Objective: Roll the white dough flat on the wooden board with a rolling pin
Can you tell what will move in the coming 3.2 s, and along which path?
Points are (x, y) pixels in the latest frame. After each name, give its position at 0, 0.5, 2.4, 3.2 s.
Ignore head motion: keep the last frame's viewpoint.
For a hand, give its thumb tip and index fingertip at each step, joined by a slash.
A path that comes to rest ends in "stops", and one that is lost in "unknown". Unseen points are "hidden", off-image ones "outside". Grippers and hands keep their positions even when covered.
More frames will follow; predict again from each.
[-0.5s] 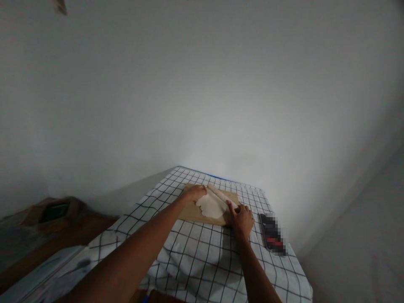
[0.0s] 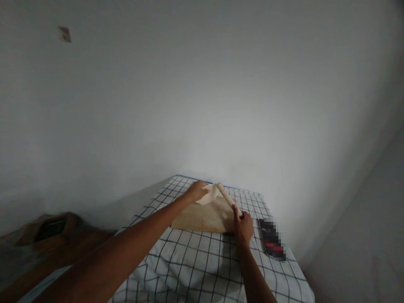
flat white dough: (209, 194) (211, 210) stops
light wooden rolling pin: (230, 200) (228, 202) (217, 200) (211, 220)
right hand: (236, 206)/(237, 217) (233, 206)/(236, 214) (224, 201)/(224, 200) unknown

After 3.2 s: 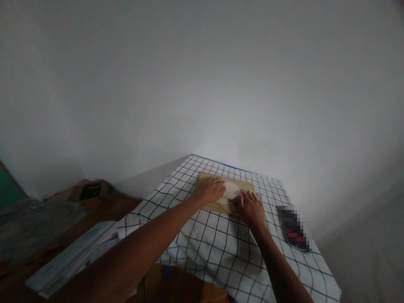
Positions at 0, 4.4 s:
light wooden rolling pin: (228, 202) (233, 195)
left hand: (224, 187)/(225, 183) (235, 199)/(235, 191)

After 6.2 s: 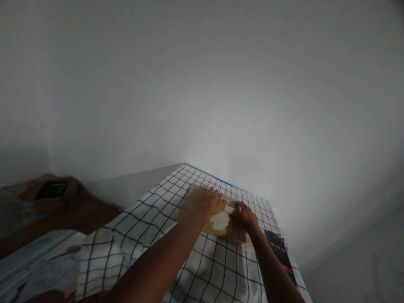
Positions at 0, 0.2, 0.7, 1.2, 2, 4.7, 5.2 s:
left hand: (223, 201)/(223, 199) (226, 205)/(225, 200) (226, 204)/(225, 201) (227, 194)/(225, 191) (225, 196)/(224, 192) (227, 196)/(224, 192) (223, 202)/(222, 203)
right hand: (240, 209)/(236, 204) (237, 218)/(235, 212) (240, 211)/(237, 209) unknown

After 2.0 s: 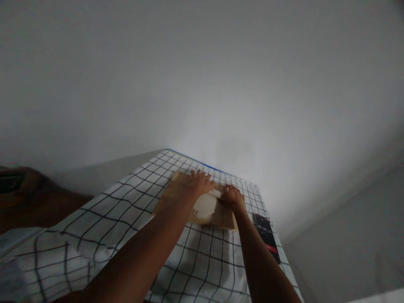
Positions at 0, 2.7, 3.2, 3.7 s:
light wooden rolling pin: (217, 194) (216, 195) (216, 199) (214, 202)
left hand: (213, 183)/(212, 179) (214, 183)/(211, 178) (210, 189)/(209, 190) (205, 196)/(209, 190)

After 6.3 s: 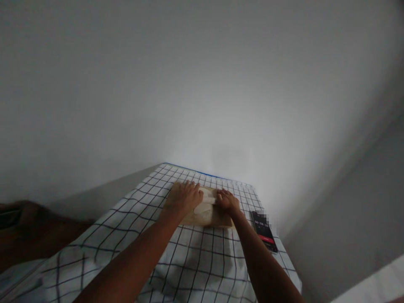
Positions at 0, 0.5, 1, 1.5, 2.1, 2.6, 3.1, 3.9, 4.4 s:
right hand: (219, 196)/(217, 193) (220, 199)/(220, 196) (215, 190)/(212, 187) (219, 192)/(217, 190) (217, 208)/(215, 204) (215, 197)/(216, 192) (214, 196)/(212, 190) (217, 191)/(215, 191) (219, 195)/(217, 194)

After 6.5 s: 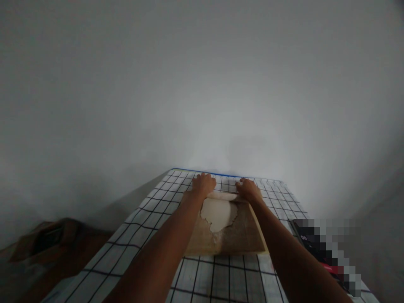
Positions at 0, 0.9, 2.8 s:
light wooden rolling pin: (226, 196) (226, 199) (228, 230)
left hand: (212, 179)/(209, 180) (214, 189)/(211, 189) (213, 229)/(214, 220)
right hand: (238, 183)/(239, 183) (239, 191)/(239, 193) (246, 230)/(244, 229)

